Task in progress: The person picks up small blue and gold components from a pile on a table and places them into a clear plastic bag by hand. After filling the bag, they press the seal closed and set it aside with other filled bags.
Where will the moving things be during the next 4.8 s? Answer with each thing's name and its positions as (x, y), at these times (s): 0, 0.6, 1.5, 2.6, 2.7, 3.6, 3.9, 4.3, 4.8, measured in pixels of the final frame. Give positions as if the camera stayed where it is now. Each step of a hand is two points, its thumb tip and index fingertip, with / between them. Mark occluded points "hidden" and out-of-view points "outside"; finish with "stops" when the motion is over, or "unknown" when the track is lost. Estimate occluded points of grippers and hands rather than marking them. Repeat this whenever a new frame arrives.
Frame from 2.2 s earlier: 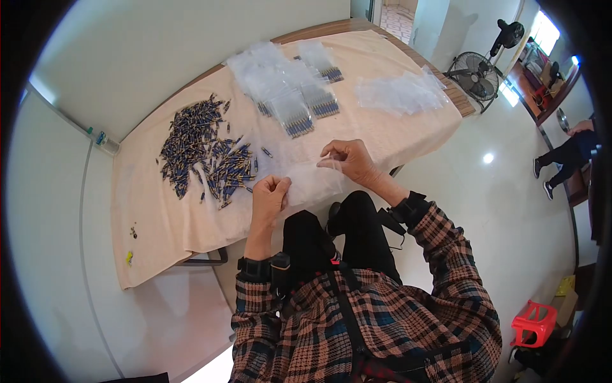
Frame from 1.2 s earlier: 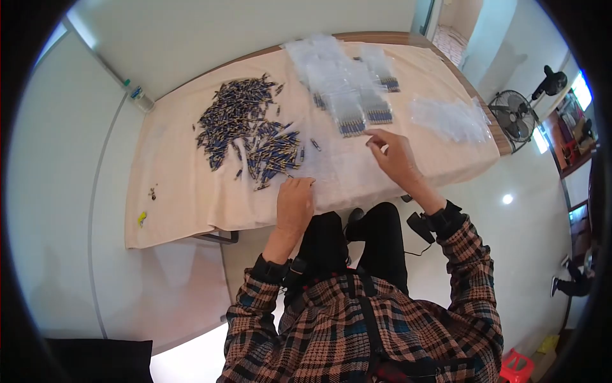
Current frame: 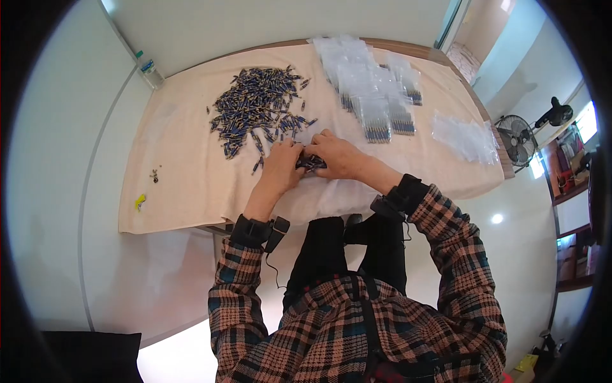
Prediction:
bunch of blue and gold components: hidden hidden hidden (319, 148) (316, 148) (313, 150) (312, 150) (309, 155) (301, 163)
left hand: (301, 170)/(300, 151) (302, 160)/(301, 147) (285, 152)/(285, 146) (289, 154)/(291, 148) (298, 153)/(300, 147) (305, 145)/(310, 152) (310, 147)/(313, 156) (311, 156)/(313, 160) (298, 159)/(300, 160)
right hand: (318, 168)/(309, 154) (328, 148)/(319, 141) (316, 167)/(308, 154) (325, 151)/(324, 152) (324, 150)/(322, 151) (320, 148)/(319, 149) (317, 148)/(317, 151) (312, 150)/(312, 154) (323, 167)/(331, 161)

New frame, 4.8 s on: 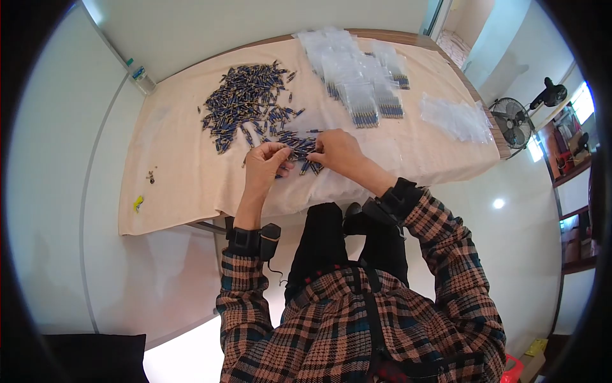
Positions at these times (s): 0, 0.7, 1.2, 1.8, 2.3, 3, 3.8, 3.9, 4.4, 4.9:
bunch of blue and gold components: (289, 150) (323, 156) (359, 171) (408, 173) (409, 150) (394, 158) (389, 160) (389, 159) (385, 157) (382, 156)
left hand: (286, 147)/(287, 148) (322, 156)/(324, 159) (358, 166)/(359, 168) (377, 177)/(376, 166) (376, 172)/(375, 154) (376, 172)/(375, 155) (376, 171)/(377, 155) (377, 171)/(379, 154) (382, 174)/(383, 164) (379, 176)/(381, 169)
right hand: (312, 154)/(319, 147) (325, 150)/(319, 150) (363, 163)/(359, 162) (411, 172)/(409, 171) (414, 145)/(412, 145) (402, 156)/(401, 157) (401, 165)/(396, 155) (399, 165)/(396, 156) (395, 163)/(393, 157) (393, 163)/(393, 156)

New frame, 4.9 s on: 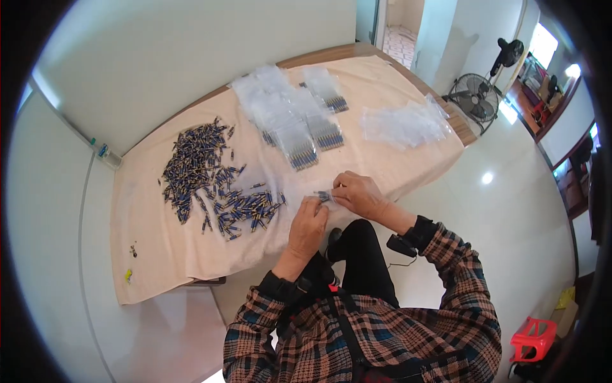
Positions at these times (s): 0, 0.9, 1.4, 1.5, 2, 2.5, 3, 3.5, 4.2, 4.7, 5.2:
left hand: (324, 217)/(324, 210) (321, 217)/(323, 212) (244, 230)/(242, 229) (238, 232)/(238, 232) (234, 232)/(234, 233) (234, 221)/(236, 218) (236, 203)/(241, 202) (236, 204)/(235, 199) (236, 203)/(236, 199) (240, 203)/(243, 197) (239, 203)/(243, 199)
right hand: (336, 199)/(334, 192) (335, 189)/(336, 184) (262, 218)/(251, 204) (254, 221)/(239, 207) (246, 205)/(237, 196) (240, 205)/(239, 209) (239, 204)/(240, 205) (240, 199)/(242, 198) (243, 190)/(241, 190) (248, 200)/(247, 198) (250, 204)/(251, 208)

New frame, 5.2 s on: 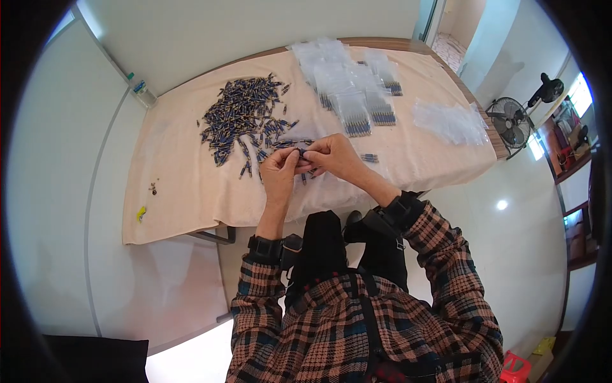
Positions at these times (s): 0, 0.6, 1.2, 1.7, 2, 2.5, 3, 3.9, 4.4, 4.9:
bunch of blue and gold components: (301, 154) (318, 177) (385, 186) (394, 164) (391, 161) (390, 167) (376, 168) (368, 164) stops
left hand: (295, 151)/(299, 148) (312, 173)/(314, 172) (364, 186)/(366, 178) (370, 181)/(375, 166) (373, 181)/(376, 165) (369, 181)/(369, 169) (368, 183)/(369, 170) (363, 188)/(369, 179) (363, 188)/(370, 180) (349, 194)/(354, 187)
right hand: (307, 154)/(305, 159) (329, 180)/(323, 175) (397, 183)/(392, 182) (403, 161)/(401, 161) (398, 158)/(396, 160) (395, 161)/(394, 163) (386, 167)/(385, 167) (385, 169)/(384, 149) (379, 166)/(382, 142) (391, 156)/(388, 140)

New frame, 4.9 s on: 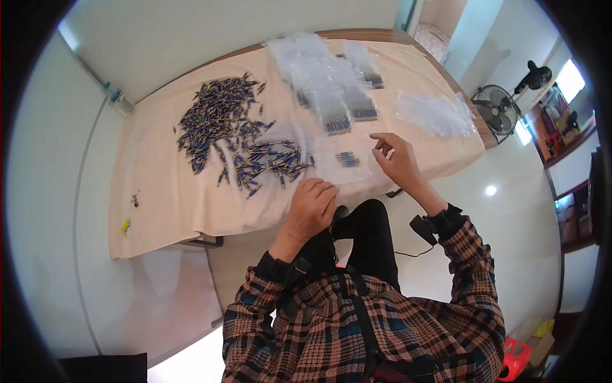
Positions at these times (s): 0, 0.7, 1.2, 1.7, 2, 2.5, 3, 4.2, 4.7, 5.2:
bunch of blue and gold components: hidden (282, 157) (283, 159) (265, 159) (266, 171) (266, 169) (270, 175) (283, 186) (380, 176) (378, 158)
left hand: (330, 197)/(334, 189) (259, 194)/(261, 198) (259, 193)/(260, 197) (256, 190)/(258, 188) (259, 175)/(268, 175) (265, 176)/(272, 183) (269, 177)/(275, 183) (283, 193)/(287, 194) (340, 188)/(340, 184) (335, 184)/(334, 178)
right hand: (373, 154)/(369, 137) (288, 166)/(277, 153) (284, 163)/(278, 156) (266, 161)/(266, 158) (265, 165)/(265, 163) (268, 165)/(270, 163) (267, 168)/(268, 165) (290, 187)/(290, 183) (385, 172)/(382, 172) (383, 154)/(382, 153)

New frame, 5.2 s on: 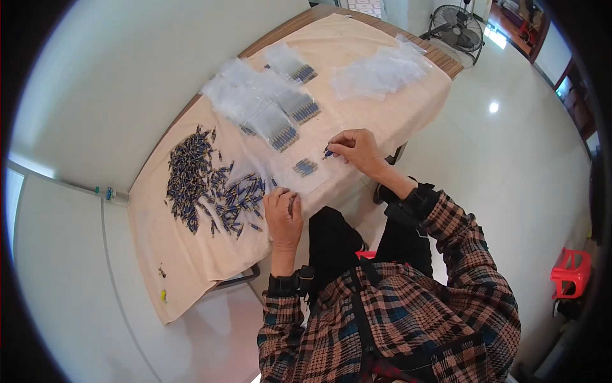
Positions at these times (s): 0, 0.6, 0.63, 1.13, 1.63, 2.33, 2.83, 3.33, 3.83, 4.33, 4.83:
bunch of blue and gold components: (328, 153) (325, 161) (325, 161) (315, 175) stops
single blue and gold component: (274, 182) (274, 182) (274, 182) (274, 182) (274, 182) (274, 182) (274, 182) (274, 182) (268, 176) (338, 165) (328, 167)
left hand: (297, 198)/(293, 194) (296, 200)/(293, 195) (296, 200)/(293, 195) (295, 199)/(293, 194) (295, 200)/(292, 196) (297, 202)/(295, 189) (305, 209)/(305, 197) (304, 213)/(304, 201) (303, 211)/(303, 199) stops
right hand: (331, 147)/(331, 145) (328, 156)/(327, 154) (327, 156)/(326, 155) (322, 170)/(323, 166) (326, 174)/(323, 164) (328, 171)/(320, 149) (322, 170)/(314, 146) (269, 188)/(269, 181) (271, 184)/(278, 177) (344, 161)/(343, 158) (336, 167)/(335, 163)

